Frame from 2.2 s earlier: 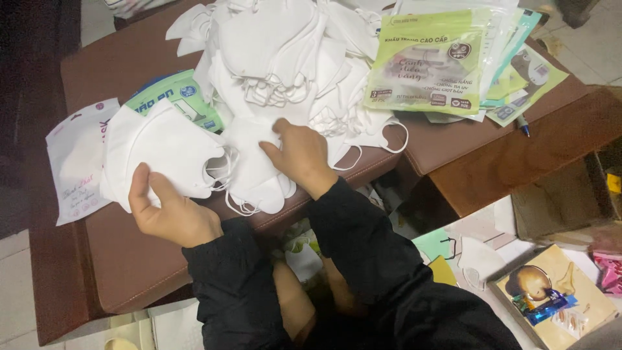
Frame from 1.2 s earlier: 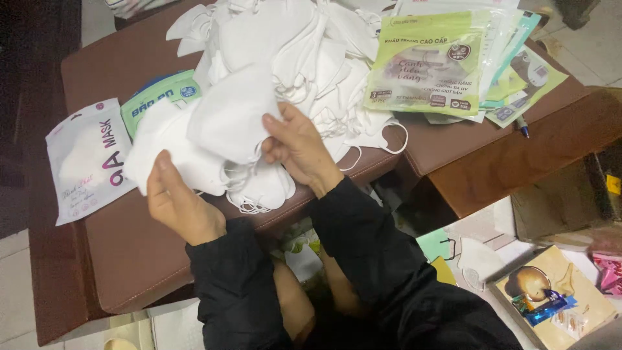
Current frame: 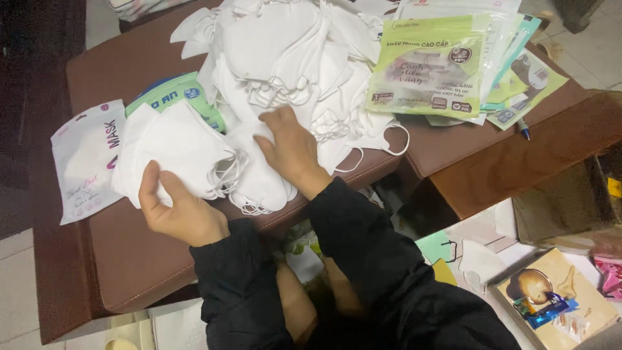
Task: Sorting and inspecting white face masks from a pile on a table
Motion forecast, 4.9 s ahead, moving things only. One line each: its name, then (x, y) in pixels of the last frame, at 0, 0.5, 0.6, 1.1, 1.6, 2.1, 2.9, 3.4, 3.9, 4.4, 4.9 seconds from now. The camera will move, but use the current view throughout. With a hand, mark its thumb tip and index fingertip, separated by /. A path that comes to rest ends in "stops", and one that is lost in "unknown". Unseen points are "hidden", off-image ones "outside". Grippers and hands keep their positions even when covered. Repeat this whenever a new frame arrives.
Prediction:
stack of white face masks: (173, 156) (170, 153) (174, 152) (183, 155) (204, 167) (200, 159) (201, 156) (200, 156) (193, 158) (196, 156) (193, 160)
white face mask: (258, 163) (258, 163) (258, 163) (262, 150) (250, 149) hidden hidden hidden hidden hidden hidden
white face mask: hidden hidden hidden hidden hidden (264, 151) (264, 151) (265, 151) (276, 136) (252, 143) hidden
left hand: (163, 173)/(154, 165) (164, 174)/(150, 166) (168, 174)/(152, 166) (170, 176)/(157, 167) (168, 168)/(189, 158) (179, 173)/(123, 178) (182, 172)/(171, 160) (180, 171)/(169, 161) (173, 173)/(164, 163) (168, 170)/(173, 154) (178, 160)/(161, 156)
right hand: (258, 140)/(262, 119) (263, 154)/(264, 125) (261, 155)/(267, 136) (271, 125)/(270, 122) (277, 114)/(274, 110) (257, 155)/(264, 137) (267, 146)/(269, 141) (273, 138)/(271, 137) (290, 110)/(293, 108) (281, 112)/(285, 112) (272, 126)/(278, 109)

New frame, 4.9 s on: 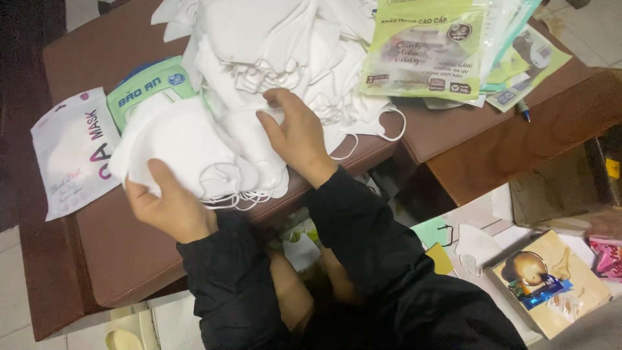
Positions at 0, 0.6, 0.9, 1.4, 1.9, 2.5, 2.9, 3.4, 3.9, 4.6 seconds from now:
stack of white face masks: (175, 154) (172, 150) (168, 149) (210, 154) (176, 152) (169, 153) (166, 156) (177, 156) (218, 158) (185, 155)
white face mask: (255, 144) (255, 147) (250, 110) (219, 153) hidden hidden hidden hidden hidden hidden
white face mask: hidden hidden hidden hidden (243, 143) (243, 143) (245, 142) (254, 114) (224, 155) hidden
left hand: (158, 153)/(140, 149) (157, 167)/(142, 156) (143, 165)/(145, 153) (185, 150)/(187, 165) (138, 171)/(139, 176) (136, 173)/(133, 174) (133, 175)/(129, 175) (153, 169)/(141, 156) (197, 146)/(195, 144) (149, 162)/(159, 166)
right hand: (259, 115)/(266, 97) (268, 121)/(274, 118) (279, 94)/(281, 87) (241, 117)/(242, 115) (247, 157)/(250, 121) (248, 148)/(252, 113) (260, 130)/(259, 116) (280, 92)/(282, 84) (238, 116)/(242, 104) (260, 132)/(261, 122)

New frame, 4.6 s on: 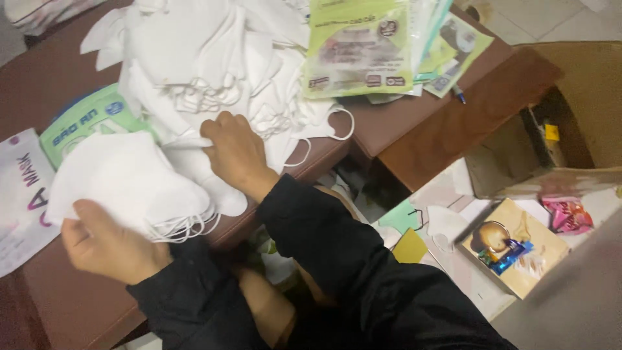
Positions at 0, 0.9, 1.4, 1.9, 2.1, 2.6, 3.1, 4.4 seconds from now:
stack of white face masks: (124, 187) (158, 176) (118, 182) (116, 182) (128, 182) (166, 178) (119, 183) (133, 185)
white face mask: (199, 167) (165, 173) hidden hidden hidden hidden hidden hidden
white face mask: hidden hidden (193, 166) (182, 146) (189, 124) (169, 176) hidden hidden
white face mask: hidden hidden hidden hidden hidden hidden (191, 162) (178, 115)
left hand: (83, 201)/(96, 203) (127, 180)/(117, 169) (79, 200)/(61, 188) (83, 202)/(52, 201) (94, 198)/(38, 207) (137, 175)/(131, 159) (77, 204)/(66, 189) (96, 192)/(86, 183)
right hand: (208, 149)/(208, 139) (178, 136)/(184, 137) (194, 177)/(193, 140) (199, 127)/(199, 116) (218, 105)/(222, 98) (175, 147)/(175, 140) (200, 181)/(192, 140) (215, 106)/(211, 92)

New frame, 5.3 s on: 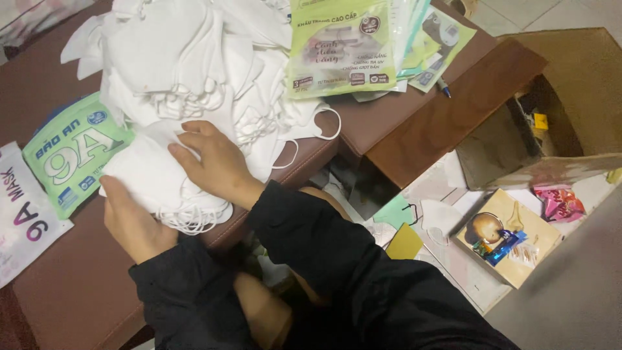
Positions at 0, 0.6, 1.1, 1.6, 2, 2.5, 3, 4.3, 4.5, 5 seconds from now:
stack of white face masks: (163, 177) (155, 173) (136, 187) (155, 173) (135, 173) (112, 184) (108, 187) (89, 195) stops
white face mask: (163, 167) (160, 157) (154, 140) (150, 158) hidden hidden hidden hidden hidden hidden
left hand: (105, 176)/(124, 161) (110, 185)/(107, 177) (90, 193)/(84, 177) (89, 197)/(77, 177) (122, 187)/(105, 175) (130, 211)/(93, 205) (95, 206)/(71, 200) (83, 213)/(17, 233) (85, 213)/(45, 211) (82, 215)/(59, 207)
right hand: (174, 147)/(174, 143) (186, 136)/(190, 123) (189, 122)/(181, 116) (181, 128)/(180, 128) (167, 142)/(159, 118) (174, 176)/(176, 143) (180, 158)/(172, 140) (175, 180)/(175, 148) (183, 180)/(176, 140) (183, 139)/(185, 135)

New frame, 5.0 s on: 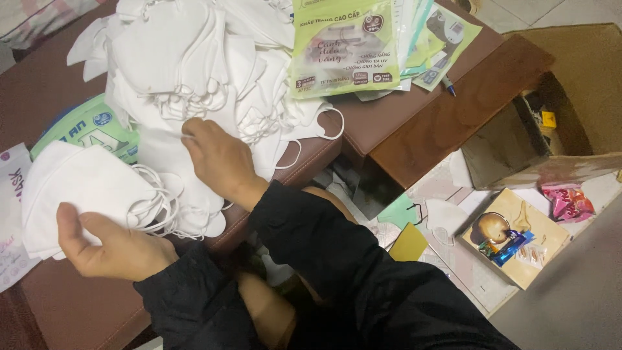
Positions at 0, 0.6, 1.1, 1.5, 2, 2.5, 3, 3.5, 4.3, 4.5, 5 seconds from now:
stack of white face masks: (89, 196) (83, 198) (134, 179) (115, 191) (117, 186) (130, 178) (153, 172) (73, 218) (68, 198) (64, 203) (60, 206)
white face mask: (180, 165) (162, 147) (144, 173) hidden hidden hidden hidden hidden hidden hidden hidden
white face mask: hidden hidden hidden (168, 118) (146, 169) (137, 176) hidden hidden hidden hidden hidden
left hand: (87, 216)/(65, 208) (77, 208)/(65, 201) (97, 189)/(133, 193) (78, 209)/(98, 199) (95, 200)/(78, 191) (123, 186)/(79, 183) (156, 179)/(144, 170) (48, 221)/(51, 198) (57, 211)/(52, 206) (55, 214)/(47, 211) (53, 218)/(46, 213)
right hand: (186, 141)/(188, 136) (199, 110)/(203, 107) (174, 132)/(179, 120) (217, 97)/(219, 91) (181, 127)/(182, 124) (158, 147)/(168, 116) (159, 156)/(159, 115) (177, 184)/(172, 150) (172, 141)/(172, 135) (165, 150)/(171, 135) (174, 155)/(173, 150)

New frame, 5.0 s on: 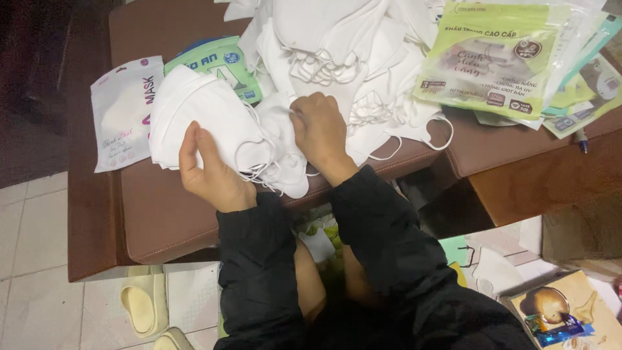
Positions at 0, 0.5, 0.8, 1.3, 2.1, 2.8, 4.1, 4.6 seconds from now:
stack of white face masks: (206, 124) (217, 119) (228, 120) (208, 120) (208, 121) (249, 117) (238, 123) (250, 125)
white face mask: (284, 138) (277, 107) (245, 117) hidden hidden hidden hidden hidden
white face mask: hidden hidden hidden (284, 142) (304, 107) (283, 130) hidden hidden
white face mask: hidden hidden hidden hidden hidden hidden (304, 103) (272, 126)
left hand: (200, 132)/(193, 126) (209, 123)/(225, 116) (228, 121)/(216, 115) (212, 127)/(185, 123) (213, 135)/(203, 121) (233, 119)/(257, 113) (228, 129)/(196, 109) (241, 126)/(236, 118)
right hand: (294, 115)/(294, 111) (326, 83)/(331, 80) (293, 103)/(295, 96) (296, 134)/(296, 111) (355, 76)/(360, 72) (319, 91)/(321, 87) (348, 75)/(345, 81) (315, 85)/(314, 90)

